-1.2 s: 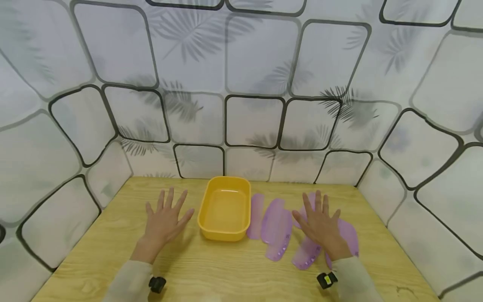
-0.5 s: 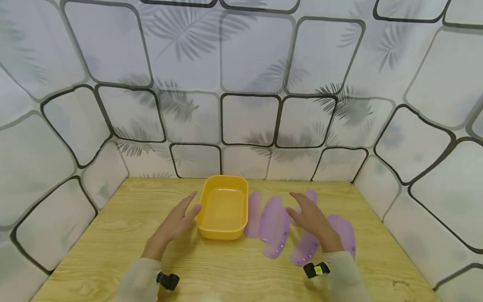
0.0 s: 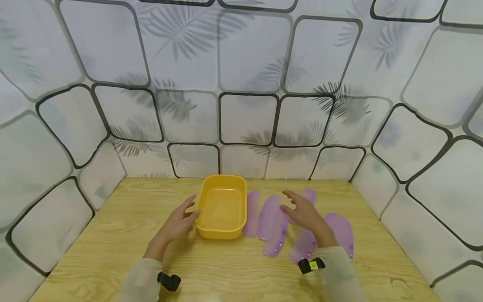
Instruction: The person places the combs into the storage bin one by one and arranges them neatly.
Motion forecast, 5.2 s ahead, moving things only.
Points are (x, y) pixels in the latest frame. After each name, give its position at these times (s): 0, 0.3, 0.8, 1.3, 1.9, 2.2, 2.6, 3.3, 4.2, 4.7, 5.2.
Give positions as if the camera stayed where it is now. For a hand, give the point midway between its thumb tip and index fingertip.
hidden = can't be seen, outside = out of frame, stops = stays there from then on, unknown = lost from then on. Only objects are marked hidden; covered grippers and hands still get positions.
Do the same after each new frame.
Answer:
translucent purple comb: (269, 218) (269, 218) (269, 218) (269, 218) (269, 218) (268, 218) (268, 216) (272, 218) (272, 212) (274, 211) (272, 207)
right hand: (281, 198) (279, 203) (276, 207) (273, 206) (272, 202) (272, 202) (273, 199) (272, 198) (281, 187) (284, 185) (283, 180)

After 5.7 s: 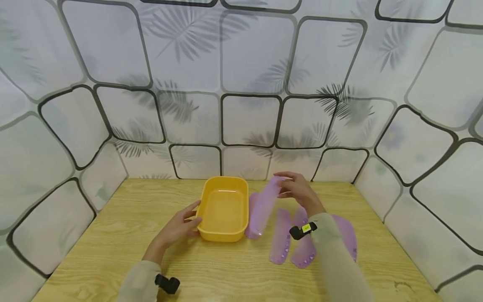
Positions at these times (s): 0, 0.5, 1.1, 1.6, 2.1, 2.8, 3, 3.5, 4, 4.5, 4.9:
translucent purple comb: (266, 206) (252, 209) (243, 206) (236, 204) (233, 205) (227, 207) (226, 208) (222, 213) stops
right hand: (276, 178) (261, 181) (253, 179) (247, 179) (239, 183) (232, 187) (231, 188) (229, 194) (233, 184) (265, 186) (295, 192)

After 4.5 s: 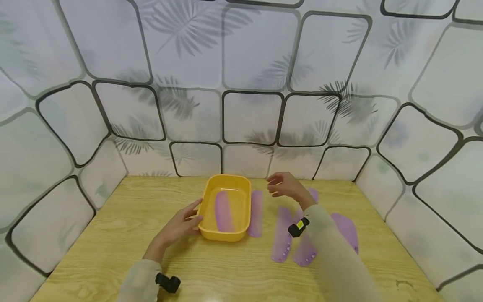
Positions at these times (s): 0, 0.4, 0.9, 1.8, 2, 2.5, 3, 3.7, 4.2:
translucent purple comb: (311, 200) (311, 200) (311, 200) (311, 200) (311, 200) (311, 200) (305, 209) (304, 208) (298, 206)
right hand: (267, 184) (296, 191) (313, 201) (319, 207) (319, 207) (313, 210) (312, 210) (306, 208) (302, 202)

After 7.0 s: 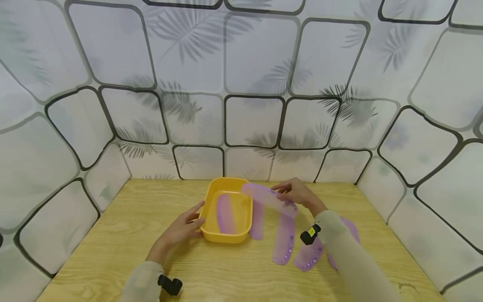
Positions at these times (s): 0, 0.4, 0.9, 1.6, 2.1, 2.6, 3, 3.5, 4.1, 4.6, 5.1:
translucent purple comb: (269, 200) (260, 200) (249, 201) (237, 203) (228, 211) stops
right hand: (274, 192) (264, 194) (253, 194) (240, 196) (234, 197) (232, 197) (229, 195) (227, 195) (224, 195) (226, 187) (250, 194)

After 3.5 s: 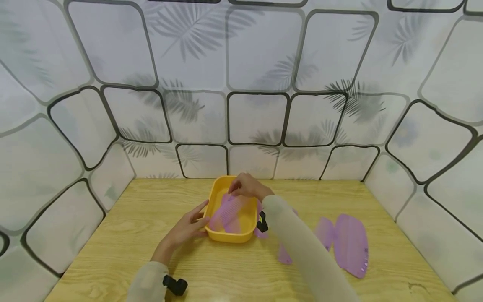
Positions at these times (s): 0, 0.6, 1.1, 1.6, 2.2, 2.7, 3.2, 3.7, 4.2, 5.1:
translucent purple comb: (285, 249) (285, 249) (285, 249) (285, 249) (285, 249) (285, 249) (291, 242) (292, 244) (293, 244) (291, 235)
right hand: (231, 194) (229, 194) (230, 186) (254, 193) (286, 211) (292, 213) (290, 219) (286, 221) (291, 221) (289, 201)

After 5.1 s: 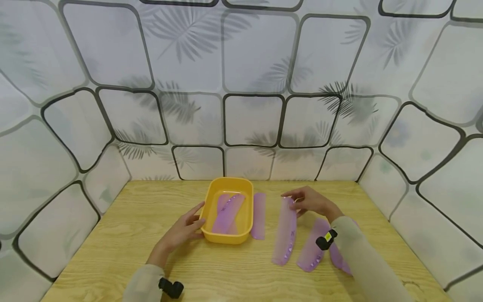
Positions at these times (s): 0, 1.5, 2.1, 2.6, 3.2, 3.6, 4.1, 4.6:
translucent purple comb: (286, 232) (266, 212) (257, 209) (247, 208) (244, 205) (242, 206) (236, 207) (232, 208)
right hand: (285, 202) (270, 182) (261, 181) (253, 180) (252, 180) (250, 181) (242, 182) (238, 184)

